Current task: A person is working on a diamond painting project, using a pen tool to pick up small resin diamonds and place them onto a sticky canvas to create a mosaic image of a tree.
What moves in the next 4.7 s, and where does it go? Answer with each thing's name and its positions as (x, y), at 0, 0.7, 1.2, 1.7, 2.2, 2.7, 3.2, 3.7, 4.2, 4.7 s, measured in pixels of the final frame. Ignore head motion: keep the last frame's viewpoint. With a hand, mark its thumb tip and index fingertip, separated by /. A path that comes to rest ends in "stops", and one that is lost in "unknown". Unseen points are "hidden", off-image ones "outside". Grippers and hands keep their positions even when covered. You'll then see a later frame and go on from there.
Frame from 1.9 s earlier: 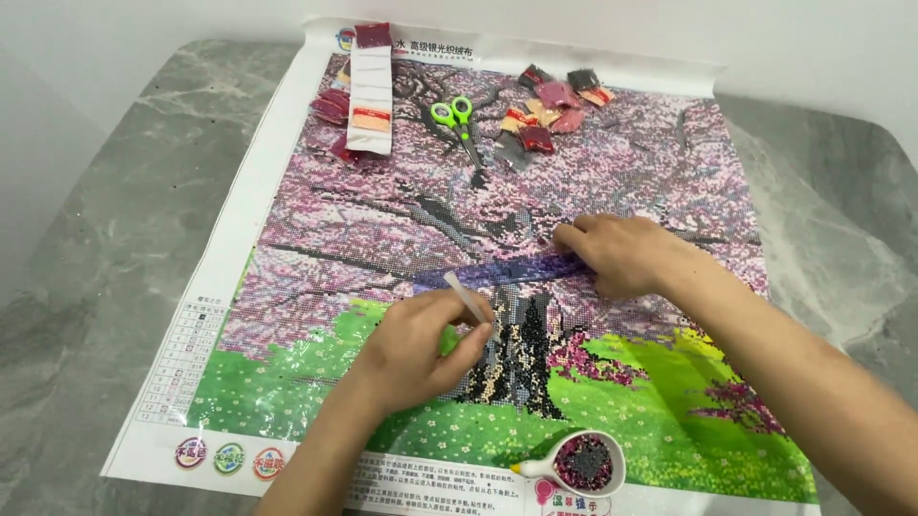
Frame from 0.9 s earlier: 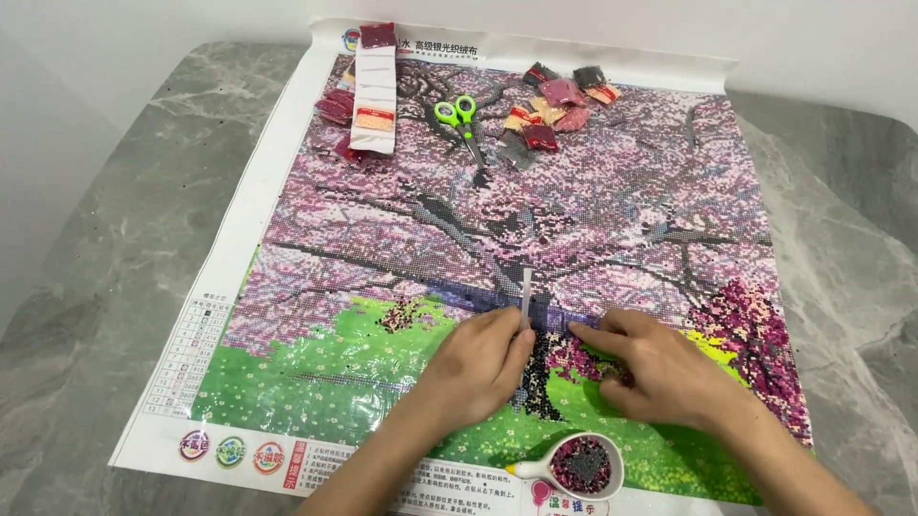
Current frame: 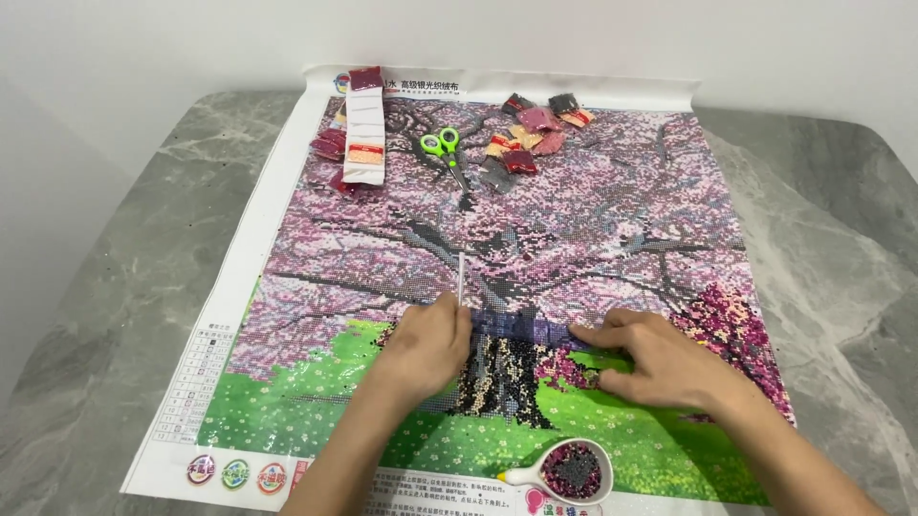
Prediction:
translucent white diamond pen: (462, 284) (544, 303) (472, 275) (428, 268) (408, 264) (397, 259) (367, 242) (383, 244) (393, 247) (390, 250)
translucent blue ruler: (528, 328) (521, 322) (517, 332) (515, 329) (519, 329) (531, 252) (536, 250) (547, 244) stops
left hand: (476, 321)/(469, 350) (546, 351)/(523, 361) (483, 330)/(471, 346) (435, 314)/(434, 331) (417, 297)/(425, 324) (413, 289)/(412, 315) (381, 268)/(391, 289) (395, 276)/(403, 294) (402, 281)/(412, 296) (402, 283)/(416, 298)
right hand: (606, 374)/(580, 332) (567, 365)/(543, 354) (567, 370)/(537, 342) (612, 363)/(567, 312) (634, 371)/(592, 322) (639, 283)/(607, 243) (597, 274)/(570, 244) (530, 261)/(526, 256) (525, 267)/(527, 251) (504, 275)/(502, 245)

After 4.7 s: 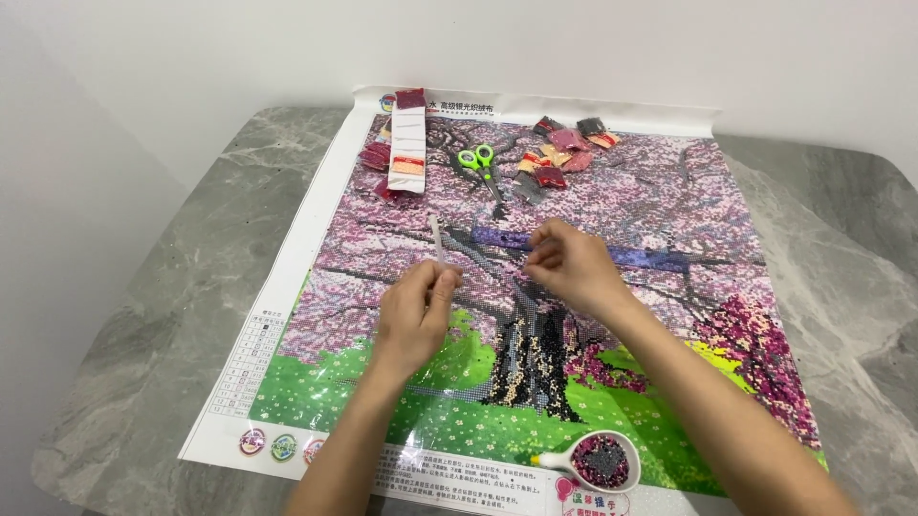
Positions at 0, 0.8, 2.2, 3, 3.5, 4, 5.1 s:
translucent white diamond pen: (439, 247) (453, 337) (465, 330) (466, 331) (468, 331) (478, 345) (486, 346)
small red wax piece: hidden (552, 354) (561, 370) (577, 289) (572, 361) (575, 383) (572, 374)
left hand: (449, 276)/(458, 292) (473, 345)/(481, 337) (469, 331)/(477, 330) (464, 321)/(472, 326) (488, 333)/(487, 330) (499, 356)/(496, 346) (510, 357)/(509, 349)
right hand: (538, 278)/(537, 250) (559, 358)/(585, 325) (562, 383)/(595, 341) (583, 295)/(595, 277) (579, 347)/(590, 330) (578, 379)/(597, 344) (574, 368)/(600, 335)

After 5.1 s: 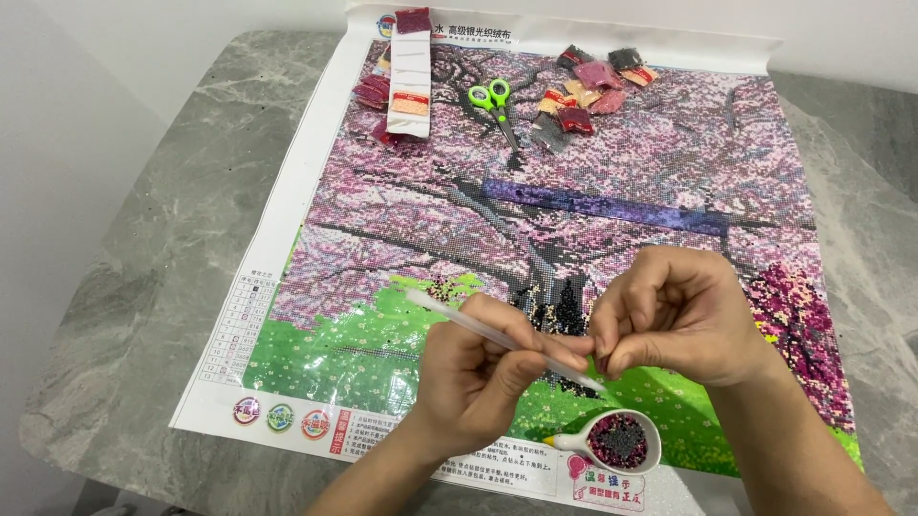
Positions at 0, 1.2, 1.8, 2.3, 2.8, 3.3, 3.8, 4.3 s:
translucent white diamond pen: (505, 340) (408, 247) (418, 251) (409, 274) (405, 280) (390, 277) stops
small red wax piece: (602, 367) (644, 251) stops
left hand: (535, 357)/(532, 343) (439, 252)/(441, 253) (444, 256)/(446, 255) (429, 286)/(430, 285) (424, 290)/(425, 292) (411, 285)/(408, 286) stops
right hand: (610, 366)/(644, 327) (698, 261)/(695, 246) unknown

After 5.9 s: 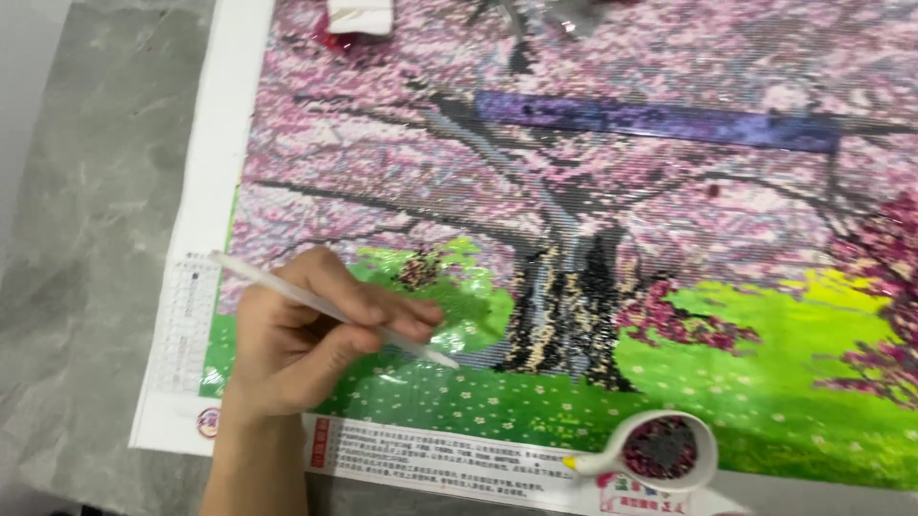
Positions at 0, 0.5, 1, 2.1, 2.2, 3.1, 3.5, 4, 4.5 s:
translucent white diamond pen: (337, 311) (353, 310) (386, 308) (668, 243) (659, 245) (633, 208) (638, 240) (654, 261) (669, 262)
left hand: (372, 333)/(377, 319) (387, 322)/(389, 312) (421, 323)/(422, 318) (688, 261)/(693, 255) (681, 262)/(682, 255) (661, 229)/(658, 225) (673, 257)/(661, 251) (684, 274)/(674, 261) (695, 271)/(682, 269)

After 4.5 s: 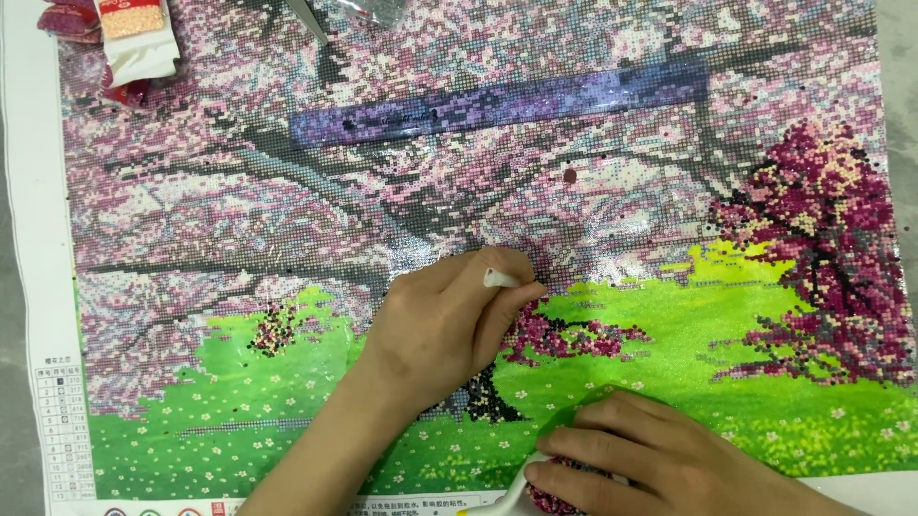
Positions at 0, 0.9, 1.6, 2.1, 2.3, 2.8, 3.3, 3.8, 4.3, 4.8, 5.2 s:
translucent white diamond pen: (506, 281) (363, 288) (116, 397) (155, 383) (150, 382) (155, 374) (166, 375) (173, 373) (110, 411) (282, 422) (568, 341)
left hand: (534, 288)/(523, 286) (435, 294)/(442, 286) (165, 381)/(177, 375) (194, 372)/(197, 363) (190, 369)/(192, 361) (189, 361)/(191, 353) (204, 367)/(204, 355) (209, 368)/(210, 356) (153, 413)/(164, 397) (346, 429)/(364, 415) (601, 348)/(611, 335)
right hand: (576, 507)/(533, 474) outside/(530, 476) (574, 482)/(536, 429) (601, 466)/(559, 414) (605, 463)/(562, 413) (625, 467)/(580, 418) (644, 460)/(595, 411) (635, 458)/(586, 411) (622, 464)/(576, 410) (572, 511)/(528, 443) (568, 487)/(529, 465)

